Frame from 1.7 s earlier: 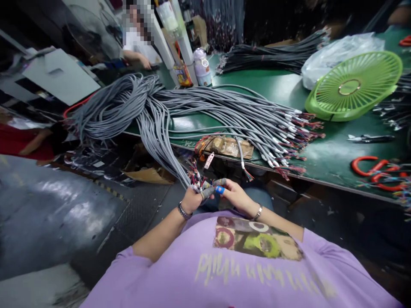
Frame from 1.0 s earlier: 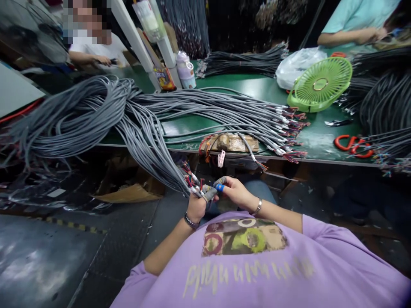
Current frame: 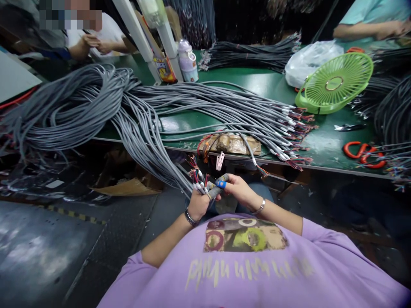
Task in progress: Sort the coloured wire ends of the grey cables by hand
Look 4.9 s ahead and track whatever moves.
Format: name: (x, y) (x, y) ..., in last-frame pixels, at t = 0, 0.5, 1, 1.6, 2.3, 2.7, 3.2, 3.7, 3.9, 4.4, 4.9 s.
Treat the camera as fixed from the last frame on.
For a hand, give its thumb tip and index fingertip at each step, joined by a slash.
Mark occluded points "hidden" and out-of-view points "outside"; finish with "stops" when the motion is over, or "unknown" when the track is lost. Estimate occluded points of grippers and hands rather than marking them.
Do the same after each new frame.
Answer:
left hand: (222, 188)/(220, 195) (219, 188)/(217, 194) (218, 180)/(217, 185) (221, 176)/(220, 181) (217, 181)/(218, 186) (219, 175)/(220, 182) (220, 177)/(219, 184) (219, 183)/(218, 188) (215, 181)/(215, 186) (218, 175)/(218, 180) (219, 175)/(218, 179)
right hand: (217, 184)/(220, 184) (222, 179)/(220, 183) (222, 158)/(216, 167) (222, 153)/(215, 161) (221, 155)/(215, 161) (223, 152)/(216, 162) (229, 152)/(217, 163) (218, 179)/(220, 181) (219, 179)/(221, 182) (225, 155)/(219, 165) (225, 151)/(216, 163)

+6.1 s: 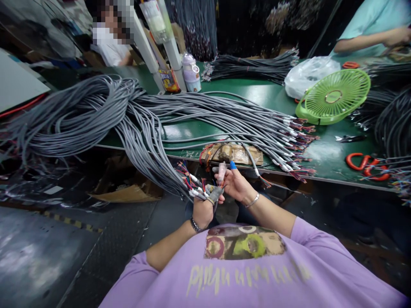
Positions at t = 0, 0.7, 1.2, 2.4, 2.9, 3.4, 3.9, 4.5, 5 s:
left hand: (220, 189)/(219, 193) (218, 186)/(219, 189) (219, 187)/(219, 191) (219, 187)/(219, 190) (226, 197)/(225, 203) (221, 194)/(221, 200) (222, 195)/(221, 201) (220, 193)/(220, 200) (218, 191)/(218, 195)
right hand: (231, 160)/(218, 171) (226, 161)/(218, 172) (231, 164)/(218, 175) (229, 160)/(219, 171) (223, 194)/(222, 195) (223, 190)/(223, 191) (226, 182)/(224, 191) (220, 190)/(222, 192) (230, 175)/(225, 183)

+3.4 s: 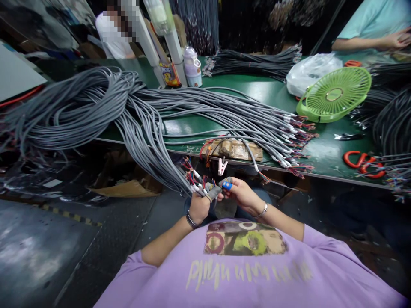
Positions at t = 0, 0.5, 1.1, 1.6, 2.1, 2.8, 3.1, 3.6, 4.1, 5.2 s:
left hand: (221, 188)/(220, 194) (222, 189)/(220, 195) (219, 188)/(219, 194) (218, 185)/(218, 189) (222, 179)/(221, 182) (220, 183)/(220, 188) (221, 179)/(220, 184) (221, 180)/(220, 184) (221, 180)/(220, 186) (220, 186)/(220, 192)
right hand: (223, 185)/(222, 186) (226, 177)/(224, 186) (220, 184)/(221, 186) (230, 170)/(225, 178) (228, 158)/(218, 168) (228, 158)/(219, 166) (229, 157)/(220, 166) (228, 155)/(217, 165) (228, 154)/(218, 164) (222, 184)/(226, 187)

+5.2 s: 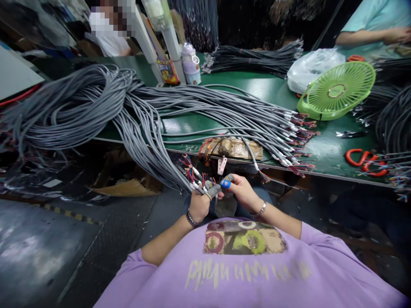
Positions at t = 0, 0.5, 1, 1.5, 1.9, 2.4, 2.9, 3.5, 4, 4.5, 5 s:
left hand: (220, 186)/(220, 191) (219, 180)/(218, 185) (222, 177)/(220, 183) (219, 183)/(218, 188) (221, 178)/(219, 186) (220, 184)/(220, 191) (223, 186)/(219, 192) (215, 185)/(212, 188) (214, 182)/(214, 186) (219, 179)/(219, 184) (219, 179)/(219, 183)
right hand: (222, 183)/(225, 186) (232, 158)/(221, 170) (226, 155)/(217, 165) (233, 153)/(218, 166) (225, 153)/(218, 163) (228, 167)/(221, 177) (220, 183)/(222, 185) (214, 183)/(217, 184) (231, 165)/(225, 174) (225, 159)/(219, 167) (227, 161)/(221, 167)

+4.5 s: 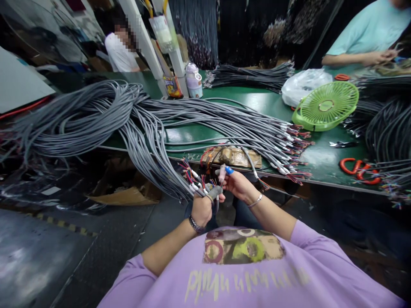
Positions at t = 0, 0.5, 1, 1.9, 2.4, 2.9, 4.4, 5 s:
left hand: (220, 187)/(220, 191) (220, 186)/(220, 190) (220, 186)/(221, 192) (221, 187)/(222, 191) (222, 193)/(222, 198) (226, 199)/(223, 203) (221, 190)/(221, 195) (222, 186)/(222, 189)
right hand: (226, 168)/(220, 175) (227, 169)/(222, 175) (226, 165)/(218, 173) (226, 165)/(218, 171) (223, 186)/(222, 189) (221, 194)/(222, 196) (226, 168)/(221, 173) (228, 163)/(216, 173)

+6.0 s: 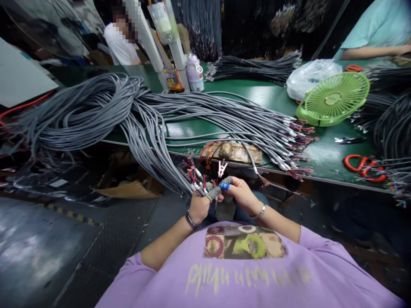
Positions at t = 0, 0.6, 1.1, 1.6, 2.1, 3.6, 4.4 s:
left hand: (221, 188)/(220, 195) (222, 181)/(221, 186) (220, 181)/(219, 185) (221, 181)/(219, 185) (219, 185)/(219, 189) (220, 190)/(219, 198) (219, 191)/(217, 199)
right hand: (221, 185)/(223, 188) (227, 159)/(218, 169) (228, 158)/(217, 168) (226, 158)/(218, 167) (231, 163)/(221, 174) (219, 188)/(223, 190) (220, 186)/(223, 187)

